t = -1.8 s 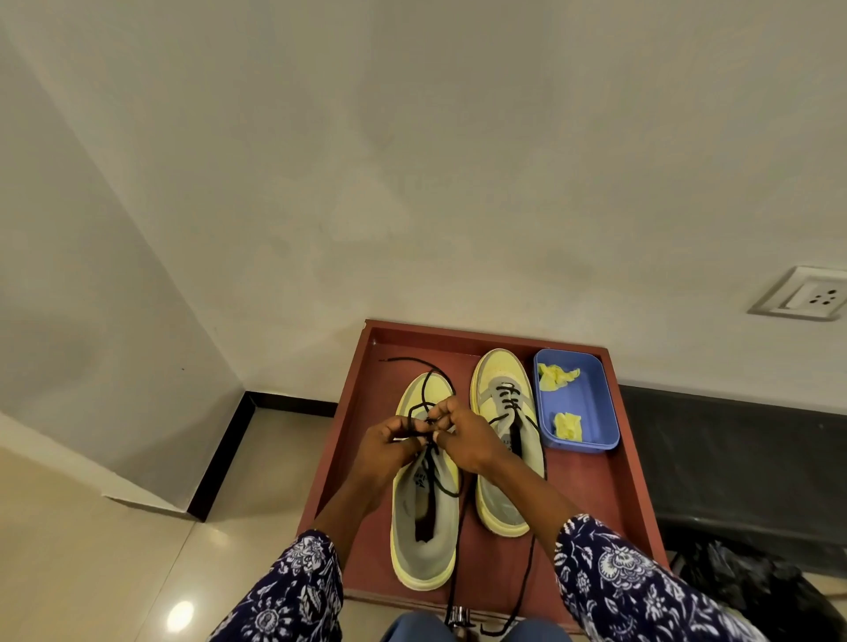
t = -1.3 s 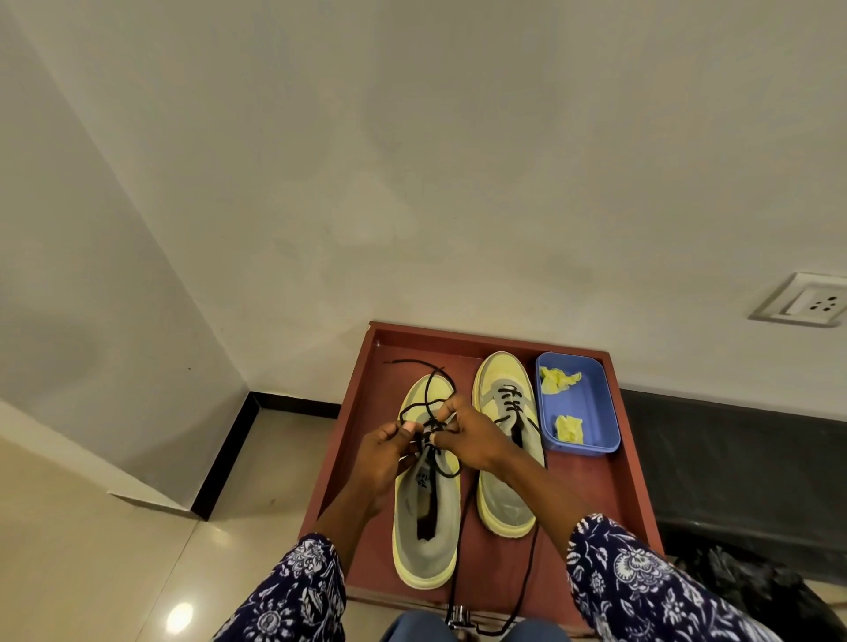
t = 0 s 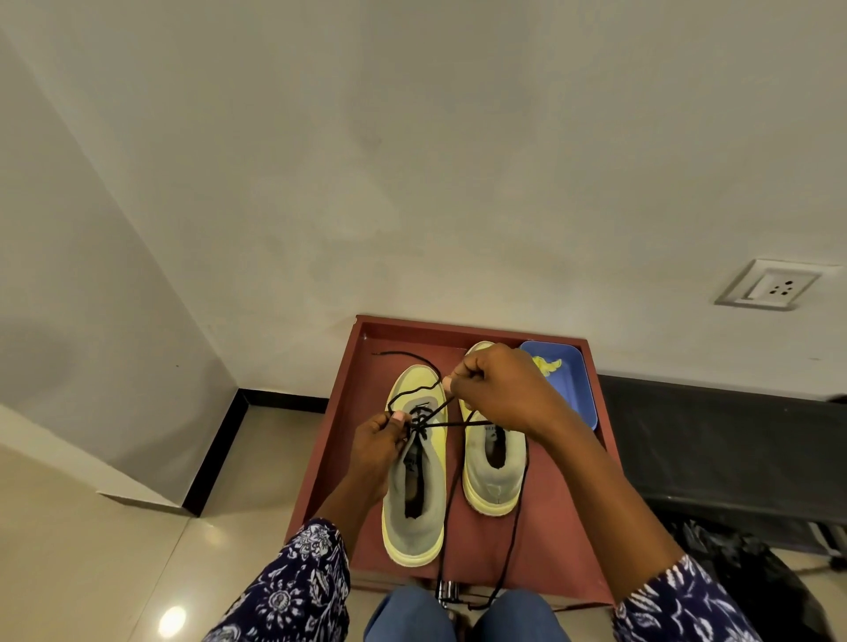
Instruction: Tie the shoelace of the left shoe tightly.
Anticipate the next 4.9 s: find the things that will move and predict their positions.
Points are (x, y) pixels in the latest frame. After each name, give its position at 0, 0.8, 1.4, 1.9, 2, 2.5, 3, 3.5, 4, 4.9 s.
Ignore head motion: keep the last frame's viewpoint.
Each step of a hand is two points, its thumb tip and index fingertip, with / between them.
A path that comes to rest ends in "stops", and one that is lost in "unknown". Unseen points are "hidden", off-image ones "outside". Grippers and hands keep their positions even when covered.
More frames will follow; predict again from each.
left hand: (402, 413)/(415, 420) (400, 412)/(412, 417) (403, 413)/(415, 416) (397, 413)/(406, 425) (398, 414)/(406, 425) (382, 420)/(392, 433) (383, 422)/(378, 431) (402, 433)/(405, 437) (399, 431)/(399, 438) (394, 440)/(388, 448)
right hand: (446, 377)/(447, 394) (469, 454)/(465, 457) (430, 437)/(426, 435) (439, 434)/(445, 443) (440, 433)/(447, 438) (454, 436)/(457, 438) (450, 438)/(450, 435) (437, 435)/(434, 439) (436, 432)/(440, 424) (438, 446)/(445, 442)

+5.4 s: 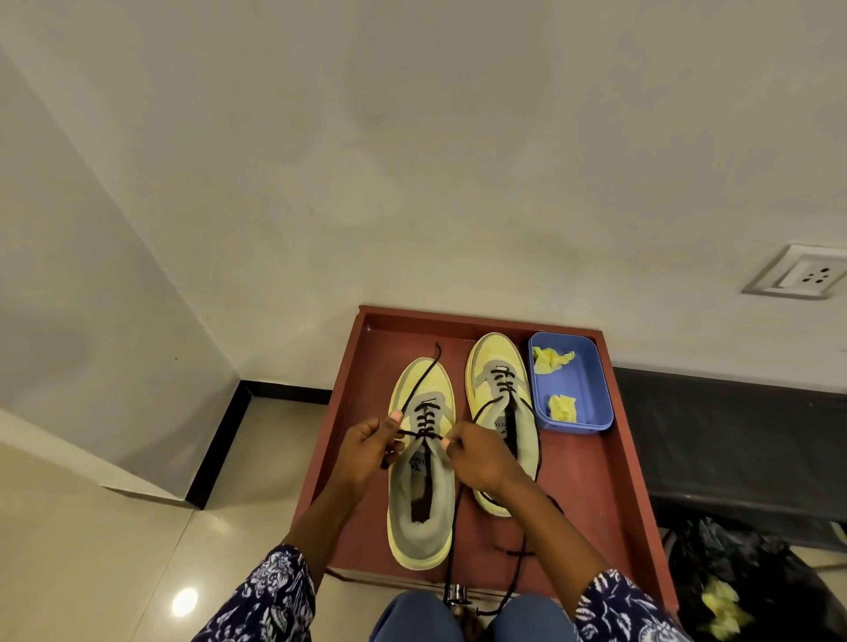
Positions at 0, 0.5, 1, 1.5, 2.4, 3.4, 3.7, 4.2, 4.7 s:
black shoelace: (425, 434) (422, 430) (420, 422) (420, 417) (424, 417) stops
left hand: (400, 413)/(404, 438) (403, 404)/(415, 413) (406, 417)/(413, 400) (412, 416)/(411, 412) (419, 413)/(428, 418) (420, 407)/(417, 406) (423, 414)/(426, 409) (421, 422)/(420, 418) (434, 422)/(427, 438)
right hand: (444, 436)/(446, 449) (430, 410)/(421, 419) (437, 421)/(421, 402) (430, 422)/(420, 413) (419, 418)/(421, 418) (428, 424)/(429, 421) (433, 422)/(433, 418) (436, 419)/(435, 415) (440, 419)/(436, 414)

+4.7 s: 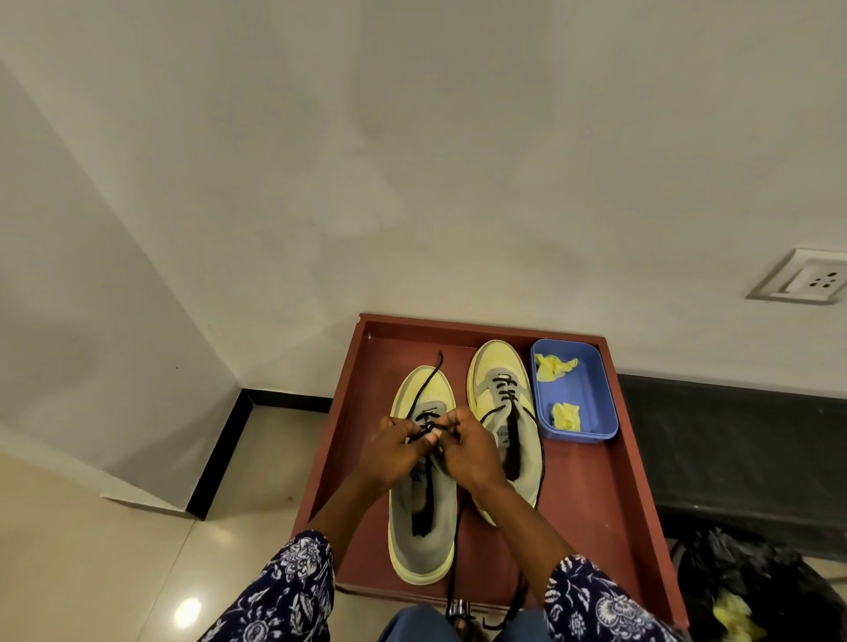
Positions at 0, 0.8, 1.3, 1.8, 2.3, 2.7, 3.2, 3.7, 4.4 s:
left hand: (435, 432)/(428, 448) (410, 441)/(411, 438) (405, 435)/(408, 437) (398, 441)/(400, 446) (396, 432)/(401, 431) (392, 441)/(395, 440) (393, 438)/(397, 438) (393, 445)/(384, 456) (386, 436)/(377, 450)
right hand: (441, 429)/(437, 423) (443, 431)/(446, 432) (446, 436)/(444, 441) (450, 432)/(456, 438) (441, 435)/(443, 450) (455, 402)/(461, 437) (457, 418)/(471, 438) (466, 434)/(475, 440) (460, 441)/(465, 441)

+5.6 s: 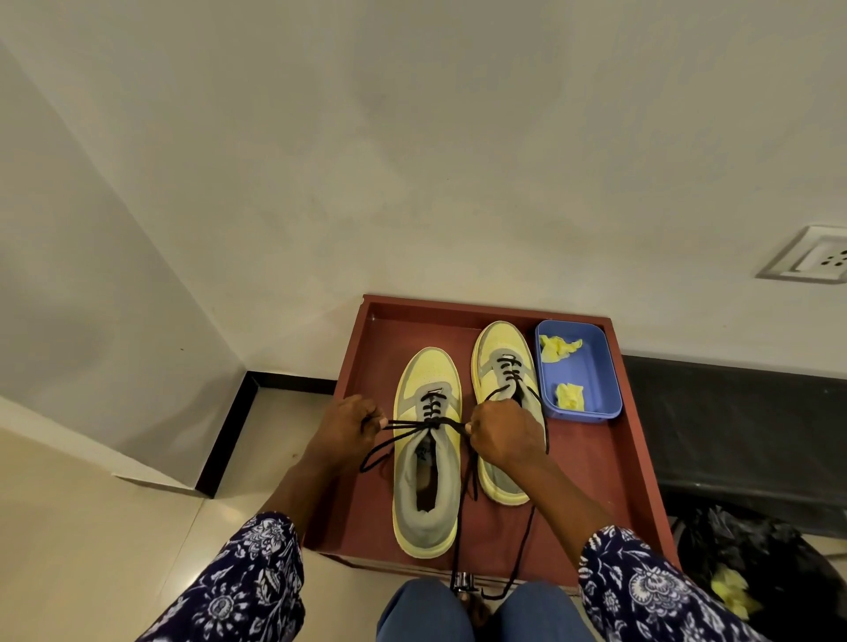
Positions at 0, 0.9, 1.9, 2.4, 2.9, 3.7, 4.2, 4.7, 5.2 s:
yellow and grey sneaker: (427, 451) (427, 451) (427, 451) (427, 454) (425, 452) (385, 399) stops
black shoelace: (431, 424) (431, 424) (432, 424) (432, 422) (432, 422) (390, 373) stops
left hand: (383, 413)/(378, 421) (407, 417)/(408, 424) (403, 440)/(412, 424) (396, 450)/(403, 443) (410, 468)/(403, 468) (355, 407)/(356, 423) (354, 403)/(356, 419) (350, 407)/(372, 404) (342, 436)/(370, 451)
right hand: (476, 426)/(476, 425) (458, 417)/(451, 417) (453, 439)/(451, 426) (457, 456)/(459, 449) (444, 472)/(459, 454) (405, 411)/(412, 403) (401, 408)/(408, 399) (393, 409)/(417, 410) (409, 422)/(404, 443)

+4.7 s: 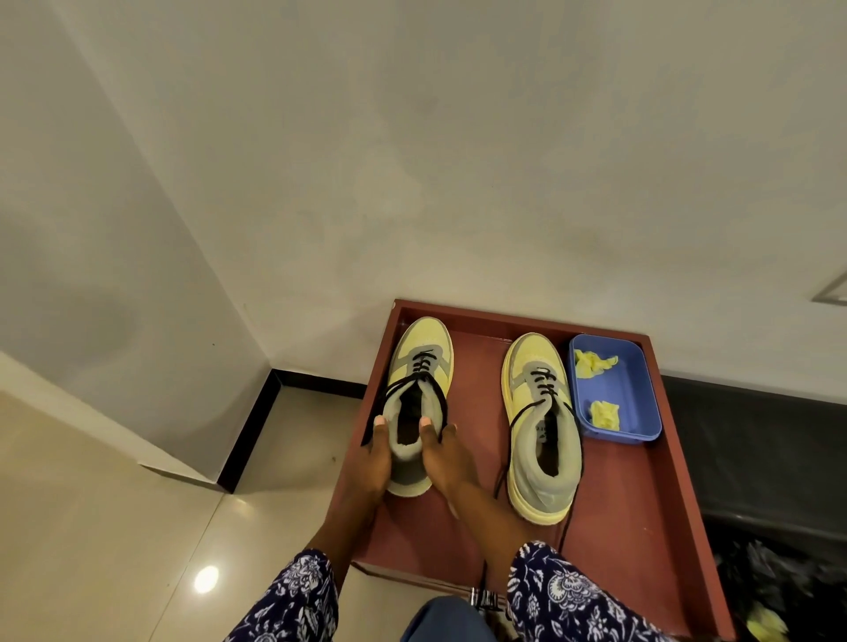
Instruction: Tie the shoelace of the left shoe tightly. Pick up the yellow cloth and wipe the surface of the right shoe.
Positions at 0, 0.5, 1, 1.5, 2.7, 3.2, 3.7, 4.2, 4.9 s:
yellow and grey sneaker: (543, 428) (543, 428) (543, 428) (541, 427) (511, 453) stops
left hand: (383, 412)/(405, 410) (374, 442)/(400, 458) (436, 491)/(446, 508) (521, 442)/(515, 456) (497, 485)/(484, 462) (495, 483)/(481, 463) (491, 485)/(481, 469) (588, 428)/(580, 422) (602, 406)/(605, 412)
right hand: (424, 416)/(446, 419) (441, 431)/(433, 452) (444, 466)/(444, 487) (562, 427)/(560, 424) (542, 482)/(540, 479) (544, 480)/(540, 471) (537, 479)/(534, 466) (591, 433)/(584, 446) (600, 416)/(604, 407)

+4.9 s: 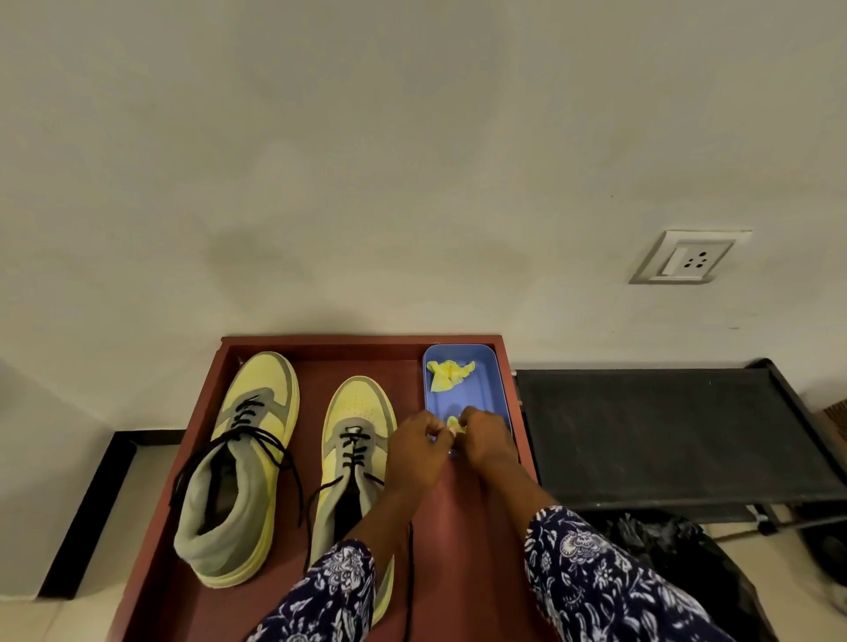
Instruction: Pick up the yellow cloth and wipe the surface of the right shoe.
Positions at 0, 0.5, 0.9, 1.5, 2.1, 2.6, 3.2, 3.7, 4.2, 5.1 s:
small folded yellow cloth: (455, 426) (460, 412) (425, 467) (387, 524) (388, 546) (397, 546) (385, 542) (384, 570) (388, 561) (375, 596)
left hand: (445, 427)/(444, 436) (419, 445)/(406, 454) (364, 454)/(351, 473) (322, 503)/(306, 535) (325, 531)/(316, 559) (329, 532)/(317, 566) (368, 612)/(360, 569) (359, 593)/(365, 555) (355, 578)/(360, 551) (352, 567)/(359, 542)
right hand: (455, 432)/(462, 420) (467, 408)/(470, 413) (430, 454)/(437, 468) (397, 517)/(396, 519) (400, 544)/(398, 540) (406, 545)/(406, 537) (395, 552)/(396, 525) (379, 594)/(388, 565) (388, 576)/(396, 551) (372, 608)/(381, 587)

